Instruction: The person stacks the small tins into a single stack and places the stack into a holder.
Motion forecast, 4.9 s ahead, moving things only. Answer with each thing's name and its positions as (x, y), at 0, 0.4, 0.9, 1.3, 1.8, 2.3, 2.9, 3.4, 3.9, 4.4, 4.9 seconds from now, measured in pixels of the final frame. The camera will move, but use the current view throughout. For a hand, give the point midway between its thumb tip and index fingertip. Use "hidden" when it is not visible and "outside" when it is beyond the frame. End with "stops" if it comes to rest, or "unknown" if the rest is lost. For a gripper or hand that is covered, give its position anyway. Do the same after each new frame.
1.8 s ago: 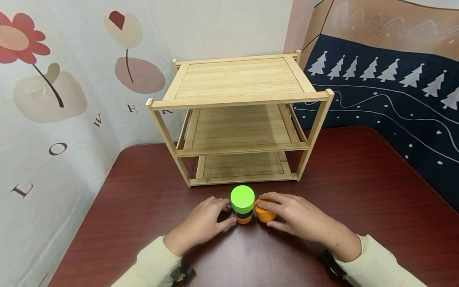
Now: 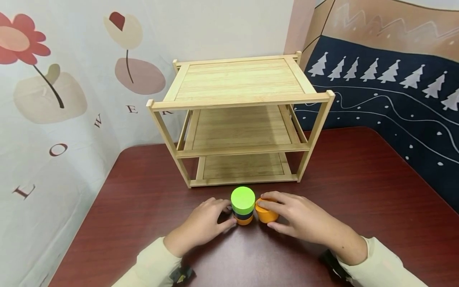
orange round tin: (267, 210) (265, 214) (265, 218) (264, 221) (267, 217) (266, 209) (254, 201) (246, 193) (242, 191) stops
right hand: (257, 216) (256, 220) (254, 226) (254, 228) (257, 223) (255, 215) (243, 207) (236, 201) (233, 199) stops

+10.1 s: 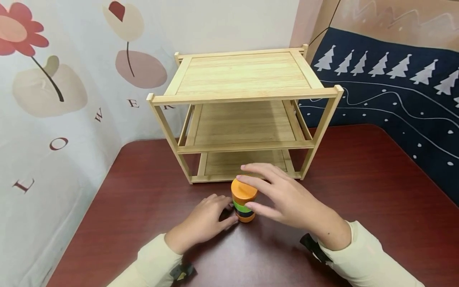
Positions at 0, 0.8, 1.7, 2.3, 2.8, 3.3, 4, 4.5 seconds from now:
left hand: (231, 212) (223, 195) (213, 181) (216, 183) (215, 182) (216, 186) (227, 202) (231, 207)
right hand: (236, 193) (254, 167) (251, 174) (249, 178) (248, 179) (247, 186) (245, 201) (242, 212)

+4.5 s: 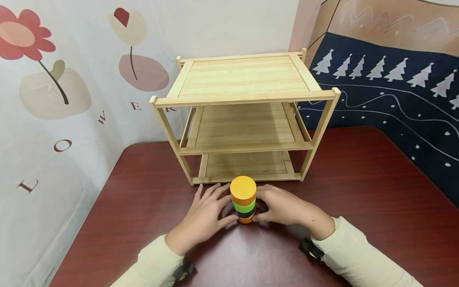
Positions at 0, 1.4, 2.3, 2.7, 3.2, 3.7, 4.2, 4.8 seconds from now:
orange round tin: (243, 191) (240, 188) (237, 173) (237, 162) (236, 138) (239, 110) (239, 76) (250, 37)
stack of green, blue and orange tins: (245, 214) (244, 212) (242, 201) (242, 193) (244, 175) (245, 152) (245, 125) (254, 95)
left hand: (231, 207) (230, 195) (229, 184) (229, 174) (230, 151) (233, 125) (236, 88) (249, 48)
right hand: (243, 212) (237, 212) (236, 204) (236, 197) (241, 182) (240, 163) (242, 139) (244, 113)

